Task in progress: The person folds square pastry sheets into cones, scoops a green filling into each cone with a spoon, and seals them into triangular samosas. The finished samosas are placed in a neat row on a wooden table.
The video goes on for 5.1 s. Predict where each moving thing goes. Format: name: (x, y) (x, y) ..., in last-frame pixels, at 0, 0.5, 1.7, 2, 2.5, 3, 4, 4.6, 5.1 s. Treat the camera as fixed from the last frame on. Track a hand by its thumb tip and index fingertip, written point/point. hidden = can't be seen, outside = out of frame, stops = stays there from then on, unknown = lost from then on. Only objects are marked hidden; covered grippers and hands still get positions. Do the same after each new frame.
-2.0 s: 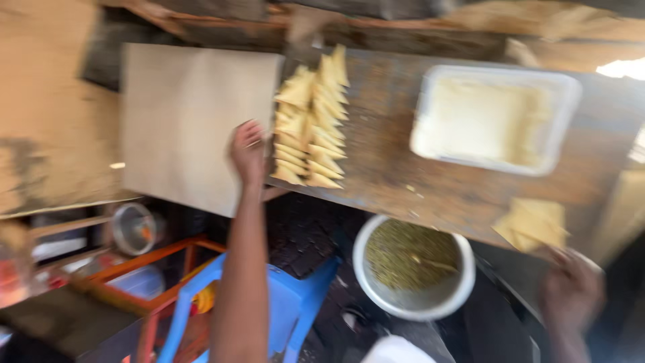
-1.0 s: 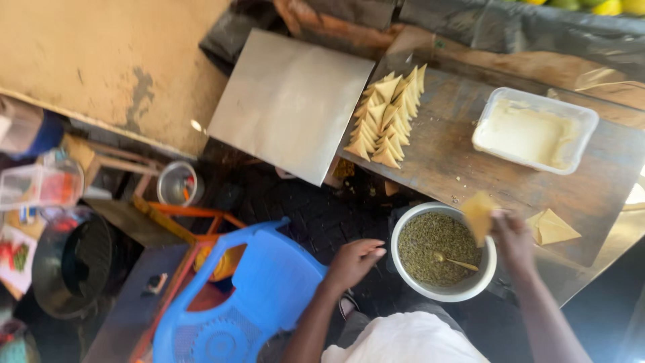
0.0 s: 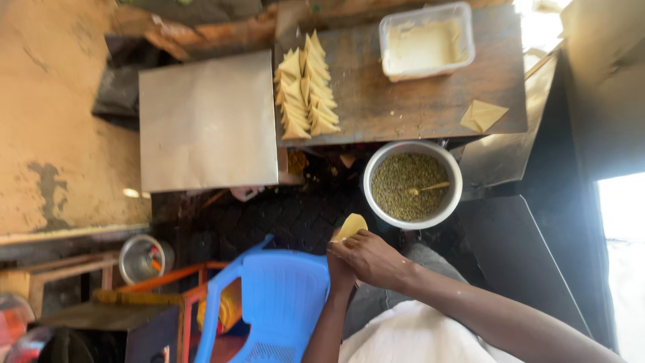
folded pastry samosa wrapper: (351, 229) (329, 206) (375, 223) (407, 205) (424, 172) (380, 184) (414, 172) (405, 220) (391, 243)
gold spoon: (427, 189) (414, 192) (418, 198) (439, 193) (440, 179) (431, 167) (438, 212) stops
left hand: (354, 242)/(351, 230) (358, 196)/(335, 190) (386, 226)/(375, 217) (416, 215)/(405, 202) (444, 176)/(430, 164) (396, 188)/(389, 179) (434, 197)/(415, 171) (431, 229)/(402, 203) (413, 242)/(410, 237)
right hand: (351, 265)/(334, 247) (425, 191)/(424, 185) (433, 203)/(422, 197) (463, 201)/(448, 193) (495, 187)/(465, 169) (468, 180)/(454, 169) (427, 210)/(415, 197) (410, 220)/(399, 210) (388, 252)/(379, 240)

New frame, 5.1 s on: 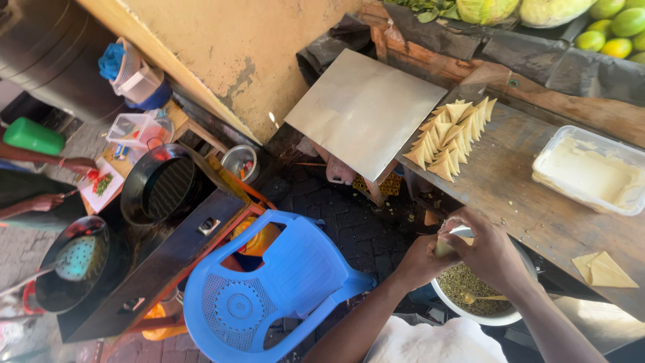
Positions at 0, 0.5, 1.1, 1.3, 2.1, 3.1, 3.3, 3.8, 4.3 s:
folded pastry samosa wrapper: (450, 242) (394, 237) (374, 243) (391, 242) (401, 222) (480, 212) (507, 207) (490, 217) (461, 226)
left hand: (463, 260)/(463, 258) (395, 236)/(407, 231) (372, 241)/(384, 237) (393, 258)/(404, 247) (412, 224)/(409, 212) (479, 218)/(482, 205) (502, 214)/(511, 199) (482, 228)/(495, 214) (455, 234)/(470, 216)
right hand: (445, 239)/(447, 227) (401, 249)/(408, 225) (391, 259)/(398, 248) (411, 263)/(413, 258) (534, 240)/(533, 220) (586, 211)/(570, 210) (535, 242)/(520, 219) (505, 269)/(503, 230) (488, 265)/(491, 214)

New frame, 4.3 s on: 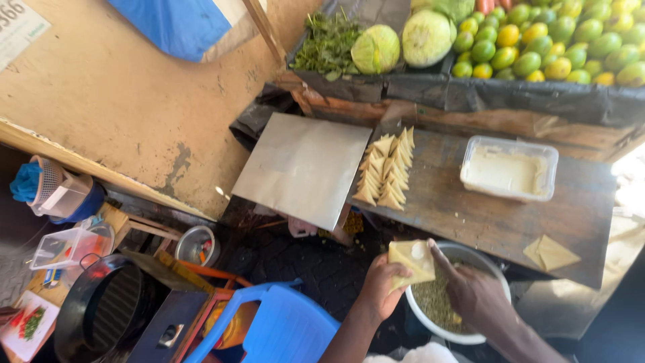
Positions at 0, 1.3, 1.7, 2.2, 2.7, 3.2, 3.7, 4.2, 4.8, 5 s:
folded pastry samosa wrapper: (411, 262) (354, 292) (394, 276) (381, 280) (401, 261) (403, 271) (370, 295) (356, 297) (343, 302) (335, 299)
left hand: (408, 272)/(416, 250) (355, 301)/(350, 283) (395, 285)/(391, 268) (380, 287)/(378, 271) (403, 272)/(406, 250) (405, 283)/(411, 265) (369, 307)/(372, 283) (351, 311)/(357, 285) (340, 311)/(349, 297) (327, 308)/(337, 292)
right hand: (448, 290)/(432, 242) (517, 182)/(522, 178) (475, 169)/(480, 164) (448, 197)/(455, 195) (445, 255)/(429, 241) (435, 279)/(409, 249) (412, 308)/(392, 270) (395, 329)/(375, 280) (366, 337)/(368, 291) (352, 345)/(346, 305)

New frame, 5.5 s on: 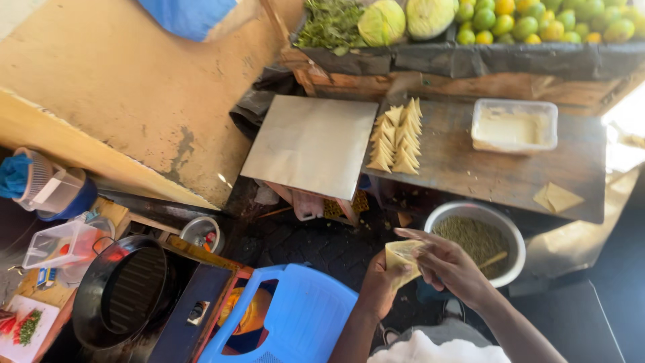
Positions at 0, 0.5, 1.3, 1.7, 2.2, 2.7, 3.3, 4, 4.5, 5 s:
folded pastry samosa wrapper: (405, 260) (413, 270) (431, 278) (443, 238) (438, 232) (390, 172) (385, 125) (389, 132) stops
folded pastry samosa wrapper: (556, 199) (556, 199) (556, 199) (556, 199) (556, 199) (556, 199) (556, 199) (556, 199) (558, 177) (390, 225)
left hand: (409, 267)/(411, 248) (413, 273)/(419, 260) (434, 276)/(443, 269) (445, 240)/(445, 238) (447, 235)/(440, 232) (395, 177)/(388, 179) (385, 132)/(379, 130) (385, 136)/(377, 124) (392, 222)/(390, 214) (394, 235)/(394, 226)
right hand: (414, 256)/(401, 235) (413, 261)/(408, 219) (432, 261)/(421, 231) (454, 233)/(449, 201) (454, 228)/(449, 212) (437, 195)/(432, 179) (485, 216)/(482, 205) (557, 208)/(563, 196) (558, 183)/(568, 183) (407, 240)/(408, 234)

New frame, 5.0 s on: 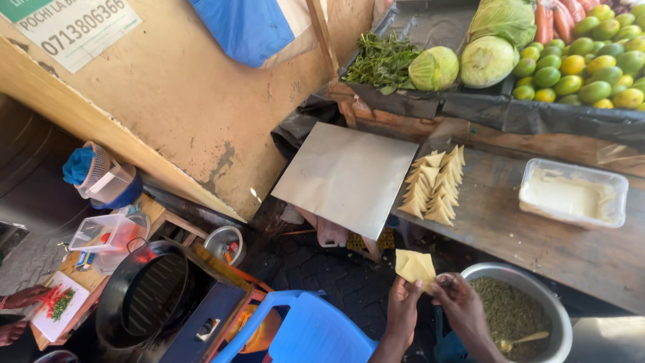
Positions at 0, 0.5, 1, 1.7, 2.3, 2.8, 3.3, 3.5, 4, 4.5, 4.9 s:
folded pastry samosa wrapper: (415, 269) (418, 306) (420, 293) (422, 249) (424, 278) (467, 283) (522, 262) (523, 259) (478, 246) (446, 262) (489, 232)
gold spoon: (523, 340) (523, 340) (523, 340) (497, 327) (477, 318) (514, 293) (545, 264) (537, 274) (542, 277) (500, 310) (502, 314)
left hand: (419, 281)/(420, 271) (422, 318)/(425, 304) (440, 303)/(433, 294) (455, 237)/(437, 224) (454, 273)/(443, 264) (480, 290)/(471, 277) (544, 274)/(529, 253) (545, 265)/(533, 246) (497, 258)/(489, 245) (469, 276)/(460, 263) (510, 243)/(502, 231)
right hand: (432, 289)/(434, 281) (421, 308)/(424, 295) (449, 292)/(447, 282) (509, 322)/(509, 330) (493, 319)/(479, 311) (539, 307)/(525, 300) (596, 304)/(572, 266) (598, 308)/(567, 274) (583, 307)/(565, 281) (501, 313)/(496, 301) (516, 271)/(509, 251)

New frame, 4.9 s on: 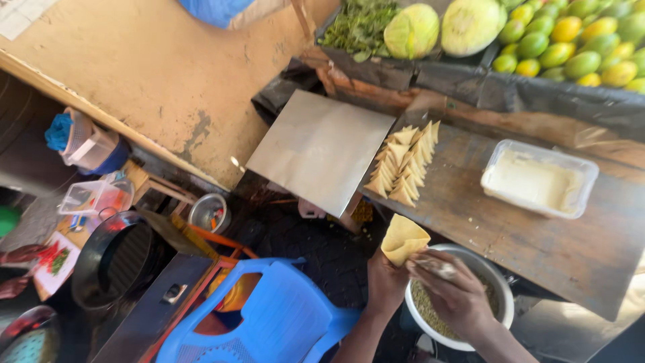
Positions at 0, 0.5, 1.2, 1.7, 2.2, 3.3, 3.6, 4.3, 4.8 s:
folded pastry samosa wrapper: (404, 240) (390, 247) (352, 270) (347, 285) (324, 291) (395, 282) (342, 281) (358, 277) (379, 259)
left hand: (420, 254)/(415, 240) (406, 278)/(393, 244) (371, 279)/(368, 258) (339, 281)/(354, 271) (320, 289)/(333, 279) (402, 285)/(401, 272) (349, 281)/(343, 266) (366, 282)/(361, 264) (373, 267)/(387, 247)
right hand: (422, 283)/(412, 265) (382, 280)/(378, 263) (340, 273)/(348, 255) (362, 286)/(361, 273) (347, 303)/(350, 290) (438, 284)/(434, 267) (500, 191)/(498, 175) (493, 182)/(480, 178) (415, 275)/(407, 253)

